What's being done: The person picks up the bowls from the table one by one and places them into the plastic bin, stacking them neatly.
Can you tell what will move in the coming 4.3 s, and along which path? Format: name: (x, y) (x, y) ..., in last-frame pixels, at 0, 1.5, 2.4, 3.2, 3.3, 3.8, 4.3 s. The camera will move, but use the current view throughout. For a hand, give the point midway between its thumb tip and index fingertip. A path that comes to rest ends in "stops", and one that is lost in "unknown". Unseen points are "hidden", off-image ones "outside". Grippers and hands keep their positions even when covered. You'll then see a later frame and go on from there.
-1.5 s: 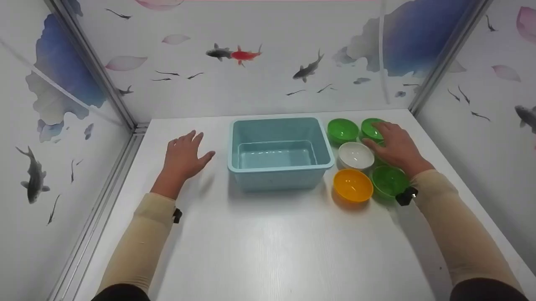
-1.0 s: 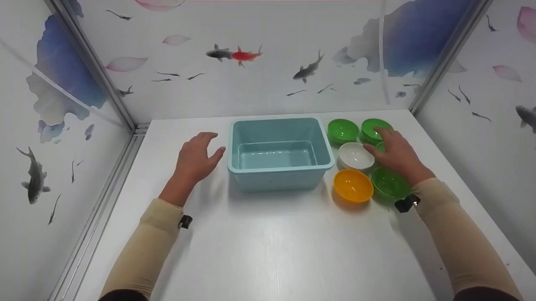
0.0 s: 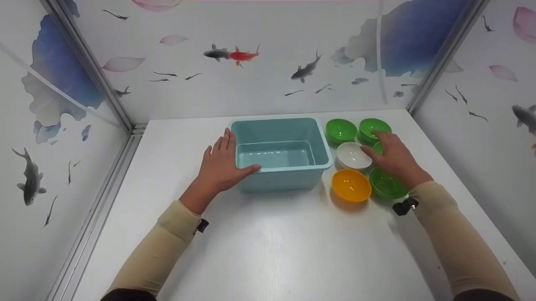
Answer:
right hand: (368, 141) (379, 164) (391, 178) stops

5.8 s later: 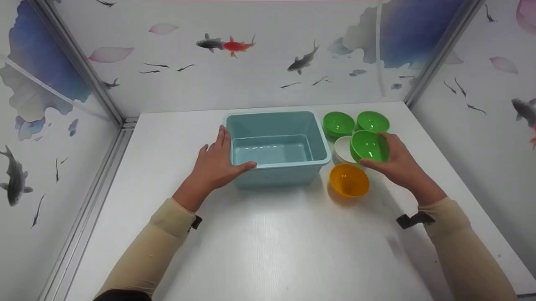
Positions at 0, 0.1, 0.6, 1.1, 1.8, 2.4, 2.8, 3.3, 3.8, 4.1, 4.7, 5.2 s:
green plastic bowl: (370, 147) (367, 145) (347, 137) (328, 131) (308, 126) (297, 122) (288, 118) (277, 114) (267, 111) (263, 112) (255, 122) (252, 124)
right hand: (372, 148) (368, 146) (348, 138) (330, 134) (312, 130) (300, 125) (292, 121) (281, 118) (271, 116) (268, 116) (261, 124) (257, 127)

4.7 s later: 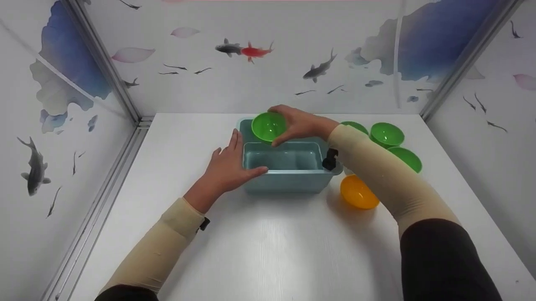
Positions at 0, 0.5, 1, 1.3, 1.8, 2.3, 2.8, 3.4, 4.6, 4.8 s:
green plastic bowl: (269, 127) (266, 129) (261, 135) (260, 142) (258, 150) (259, 154) stops
right hand: (275, 130) (271, 132) (266, 139) (264, 145) (263, 152) (265, 157) (265, 159) (267, 155) (270, 151) (279, 144)

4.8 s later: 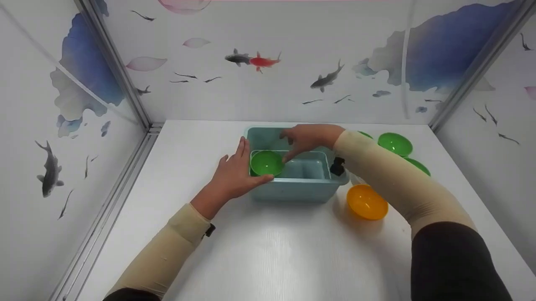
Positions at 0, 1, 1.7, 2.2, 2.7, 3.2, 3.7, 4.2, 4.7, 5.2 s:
orange plastic bowl: (367, 202) (367, 202) (367, 202) (367, 202) (367, 202) (366, 203) (365, 203) (366, 203) (369, 198) (372, 191)
right hand: (285, 152) (359, 165) (378, 191) (377, 197) (375, 199) unknown

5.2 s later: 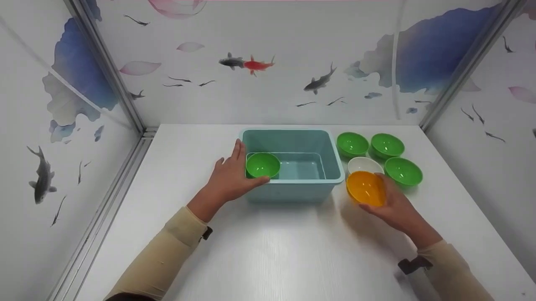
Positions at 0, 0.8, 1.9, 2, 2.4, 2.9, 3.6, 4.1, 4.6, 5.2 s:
orange plastic bowl: (367, 190) (371, 174) (366, 162) (364, 161) (359, 158) (347, 152) (330, 147) (319, 144) (312, 142) (305, 137)
right hand: (370, 190) (372, 176) (366, 163) (364, 162) (358, 158) (349, 154) (331, 148) (323, 146) (316, 144) (308, 139)

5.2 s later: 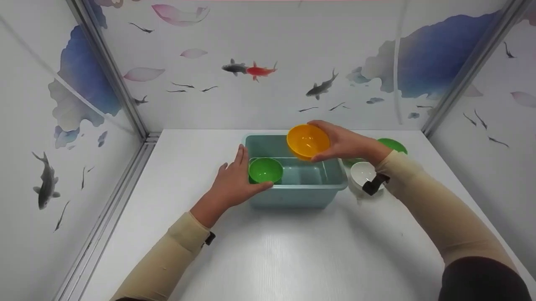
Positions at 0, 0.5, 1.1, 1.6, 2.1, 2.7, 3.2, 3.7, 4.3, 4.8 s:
orange plastic bowl: (308, 142) (302, 139) (290, 140) (279, 140) (273, 145) (268, 150) (266, 154) (265, 158) (264, 163) (264, 166)
right hand: (311, 145) (305, 142) (293, 143) (284, 144) (276, 147) (271, 152) (270, 156) (270, 162) (270, 165) (271, 168)

